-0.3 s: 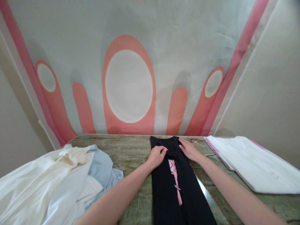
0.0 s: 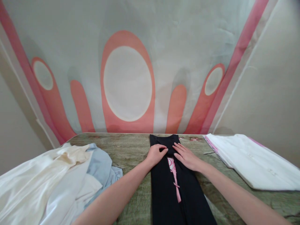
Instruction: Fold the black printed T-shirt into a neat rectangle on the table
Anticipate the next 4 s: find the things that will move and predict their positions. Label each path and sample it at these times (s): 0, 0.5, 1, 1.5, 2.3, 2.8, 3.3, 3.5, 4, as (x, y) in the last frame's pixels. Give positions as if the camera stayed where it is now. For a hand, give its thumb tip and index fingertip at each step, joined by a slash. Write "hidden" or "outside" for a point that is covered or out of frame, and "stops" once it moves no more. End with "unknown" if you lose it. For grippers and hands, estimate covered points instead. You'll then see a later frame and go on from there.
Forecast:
left hand: (167, 149)/(168, 148) (167, 150)/(167, 149) (164, 148)/(166, 147) (162, 153)/(162, 151) (157, 142)/(157, 140) (161, 137)/(159, 138) (167, 142)/(170, 141) (172, 145)/(176, 143) (173, 142)/(173, 137)
right hand: (175, 154)/(173, 146) (176, 147)/(174, 139) (173, 143)/(172, 137) (170, 154)/(168, 152) (171, 156)/(167, 153) (172, 156)/(168, 152) (171, 157)/(167, 152) (170, 158)/(167, 153) (169, 160)/(166, 152)

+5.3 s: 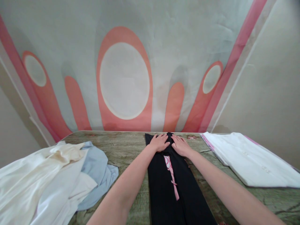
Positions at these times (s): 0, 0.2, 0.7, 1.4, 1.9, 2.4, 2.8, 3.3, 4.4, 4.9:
black T-shirt with pink print: (173, 175) (173, 174) (172, 174) (172, 173) (172, 172) (172, 172) (172, 173) (172, 173) (177, 190) (181, 199)
left hand: (170, 143)/(169, 137) (169, 144)/(168, 137) (155, 144)/(150, 134) (149, 133)/(147, 130) (149, 131)/(149, 129) (148, 133)/(149, 129) (147, 134)/(148, 127) (164, 145)/(163, 138) (169, 191)/(173, 173) outside
right hand: (173, 144)/(171, 137) (173, 142)/(171, 136) (173, 133)/(171, 130) (172, 133)/(172, 134) (174, 132)/(174, 133) (175, 133)/(175, 130) (177, 132)/(177, 130) (165, 140)/(165, 135) (193, 224)/(180, 194) outside

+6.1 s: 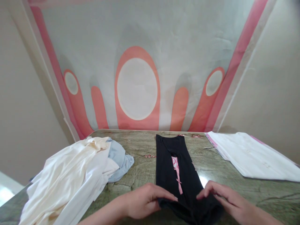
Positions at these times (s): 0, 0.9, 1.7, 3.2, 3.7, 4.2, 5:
black T-shirt with pink print: (180, 178) (172, 149) (174, 149) (173, 150) (173, 149) (172, 147) (173, 145)
left hand: (164, 205)/(181, 204) (161, 138)/(162, 134) (170, 142)/(171, 137) (152, 136)/(154, 133) (157, 139)/(157, 135) (186, 167)/(187, 150) (182, 163)/(188, 155)
right hand: (212, 195)/(204, 199) (182, 140)/(181, 138) (185, 141)/(184, 136) (179, 146)/(179, 140) (189, 141)/(188, 137) (189, 141)/(183, 136) (191, 141)/(187, 136)

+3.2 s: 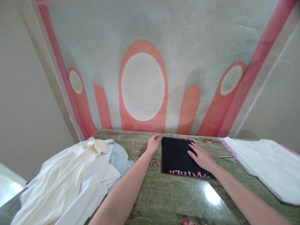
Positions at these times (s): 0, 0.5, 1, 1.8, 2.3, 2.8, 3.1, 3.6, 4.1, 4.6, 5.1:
black T-shirt with pink print: (182, 156) (182, 156) (181, 154) (183, 152) (180, 147) (185, 154) (185, 153) (184, 152) (184, 152) (184, 154) (183, 155)
left hand: (158, 140)/(160, 136) (164, 143)/(163, 139) (202, 182)/(202, 160) (195, 176)/(202, 166) (181, 160)/(189, 156) (180, 173)/(198, 166) (206, 192)/(208, 169) (205, 185)/(204, 168) (201, 191)/(207, 175) (190, 181)/(195, 185) (200, 179)/(202, 167)
right hand: (189, 152)/(188, 145) (202, 147)/(200, 142) (201, 147)/(194, 140) (204, 147)/(198, 141) (204, 148)/(197, 140) (207, 143)/(203, 139) (211, 148)/(205, 144) (209, 151)/(202, 146) (210, 150)/(204, 147) (203, 148)/(202, 147) (204, 147)/(202, 147)

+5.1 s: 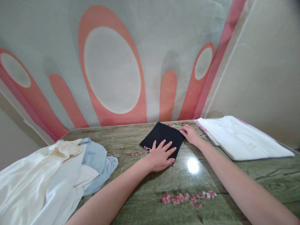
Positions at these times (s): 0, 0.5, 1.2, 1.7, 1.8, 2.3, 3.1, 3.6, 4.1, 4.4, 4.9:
black T-shirt with pink print: (163, 141) (166, 142) (165, 142) (165, 142) (166, 142) (168, 144) (172, 144) (172, 144) (172, 144) (171, 144) (170, 145)
left hand: (175, 160)/(177, 149) (161, 145)/(162, 137) (150, 144)/(149, 138) (146, 150)/(144, 146) (151, 154)/(148, 152) (145, 138)/(146, 137) (147, 133)/(149, 131) (148, 133)/(150, 132) (150, 132)/(152, 132) (148, 131)/(150, 130) (149, 127)/(149, 130)
right hand: (181, 131)/(180, 131) (186, 128)/(183, 127) (183, 130)/(184, 130) (182, 131)/(181, 128) (183, 130)/(181, 126) (168, 138)/(165, 132) (150, 136)/(152, 136) (152, 134)/(152, 135) (152, 133)/(153, 134) (151, 136)/(150, 137) (154, 133)/(151, 132)

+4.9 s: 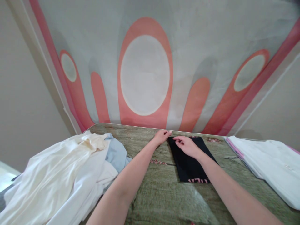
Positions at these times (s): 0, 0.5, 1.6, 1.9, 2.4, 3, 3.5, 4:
black T-shirt with pink print: (194, 159) (194, 159) (191, 173) (188, 184) (186, 187) (193, 195) (189, 172) (191, 171)
left hand: (172, 134)/(170, 137) (171, 138)/(170, 138) (171, 139)/(171, 139) (172, 156)/(168, 151) (178, 151)/(178, 147) outside/(221, 199) (176, 154)/(175, 140) (182, 167)/(186, 154)
right hand: (177, 142)/(173, 139) (179, 151)/(178, 142) (197, 156)/(196, 148) (193, 156)/(194, 153) (194, 160)/(199, 161) (192, 158)/(188, 155) (214, 163)/(214, 162) (217, 178)/(213, 169)

